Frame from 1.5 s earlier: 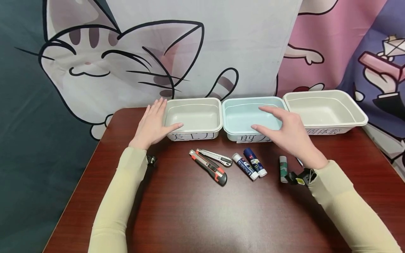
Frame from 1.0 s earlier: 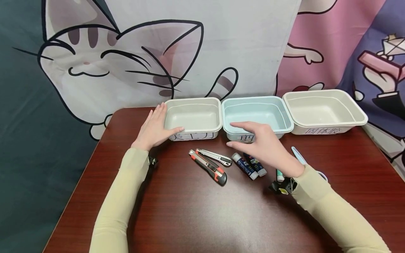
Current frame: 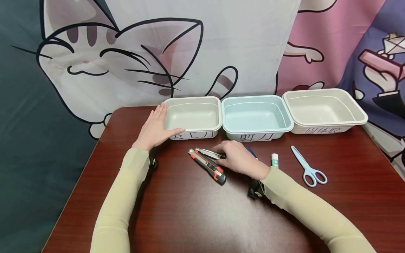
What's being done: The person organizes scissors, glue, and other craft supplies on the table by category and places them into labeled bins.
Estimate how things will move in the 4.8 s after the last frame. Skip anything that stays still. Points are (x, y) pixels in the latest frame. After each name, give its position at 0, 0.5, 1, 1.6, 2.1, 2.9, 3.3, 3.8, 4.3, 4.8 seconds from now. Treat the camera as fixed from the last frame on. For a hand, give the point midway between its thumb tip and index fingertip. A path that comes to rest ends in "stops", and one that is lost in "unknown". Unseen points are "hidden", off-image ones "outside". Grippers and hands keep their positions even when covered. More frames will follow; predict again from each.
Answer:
small white utility knife: (213, 155) (212, 154) (210, 149) (210, 133) (205, 109) (188, 116) (189, 126) stops
right hand: (214, 156) (216, 159) (214, 154) (215, 139) (211, 113) (195, 119) (193, 115) (188, 104) (191, 107) (199, 120)

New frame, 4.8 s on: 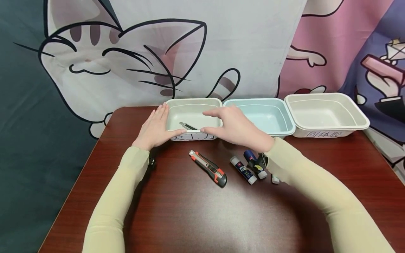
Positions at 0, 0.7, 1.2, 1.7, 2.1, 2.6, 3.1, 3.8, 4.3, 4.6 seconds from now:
black and orange utility knife: (208, 168) (208, 168) (208, 168) (208, 166) (208, 166) (207, 166) (207, 166) (206, 162) (208, 155) (210, 150)
right hand: (201, 121) (207, 153) (207, 165) (207, 169) (207, 169) (206, 169) (207, 169) (207, 165) (210, 158) (212, 154)

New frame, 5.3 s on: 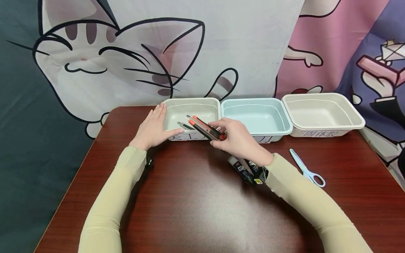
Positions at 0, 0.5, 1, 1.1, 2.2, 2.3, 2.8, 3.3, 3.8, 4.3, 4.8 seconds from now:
black and orange utility knife: (207, 129) (199, 111) (192, 104) (192, 104) (194, 121) stops
right hand: (209, 133) (202, 115) (196, 107) (196, 106) (194, 115) (194, 113) (196, 104) (207, 103) (216, 109) (227, 114) (239, 121)

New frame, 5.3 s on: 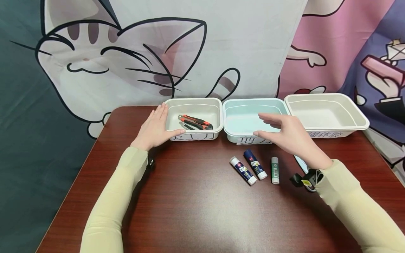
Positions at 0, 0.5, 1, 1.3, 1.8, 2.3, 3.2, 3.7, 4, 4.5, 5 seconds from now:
light blue scissors: (304, 167) (304, 167) (304, 167) (304, 167) (304, 167) (304, 167) (309, 170) (308, 170) (308, 168) (306, 158) (300, 143)
right hand: (257, 124) (272, 129) (285, 133) (293, 136) (304, 147) (304, 164) (316, 176) (316, 177) (315, 175) (315, 164) (308, 150)

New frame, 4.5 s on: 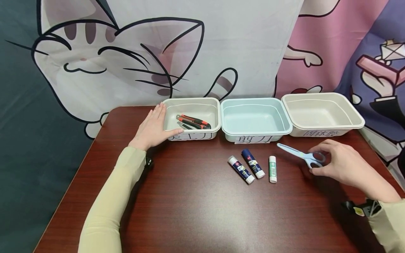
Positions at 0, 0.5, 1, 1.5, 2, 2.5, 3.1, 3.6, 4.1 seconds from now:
light blue scissors: (303, 156) (297, 142) (285, 127) (275, 112) (261, 112) (253, 121) stops
right hand: (311, 162) (305, 148) (293, 134) (281, 117) (266, 116) (259, 123) (258, 117) (265, 105) (273, 112)

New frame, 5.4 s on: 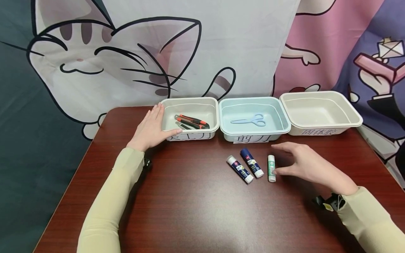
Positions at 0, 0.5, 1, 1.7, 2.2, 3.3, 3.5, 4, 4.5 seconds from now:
green and white glue stick: (271, 169) (271, 169) (271, 168) (273, 166) (275, 164) (293, 140) (298, 131) (306, 110) (307, 104)
right hand: (274, 159) (269, 167) (268, 168) (269, 166) (271, 165) (290, 136) (296, 128) (305, 106) (305, 99)

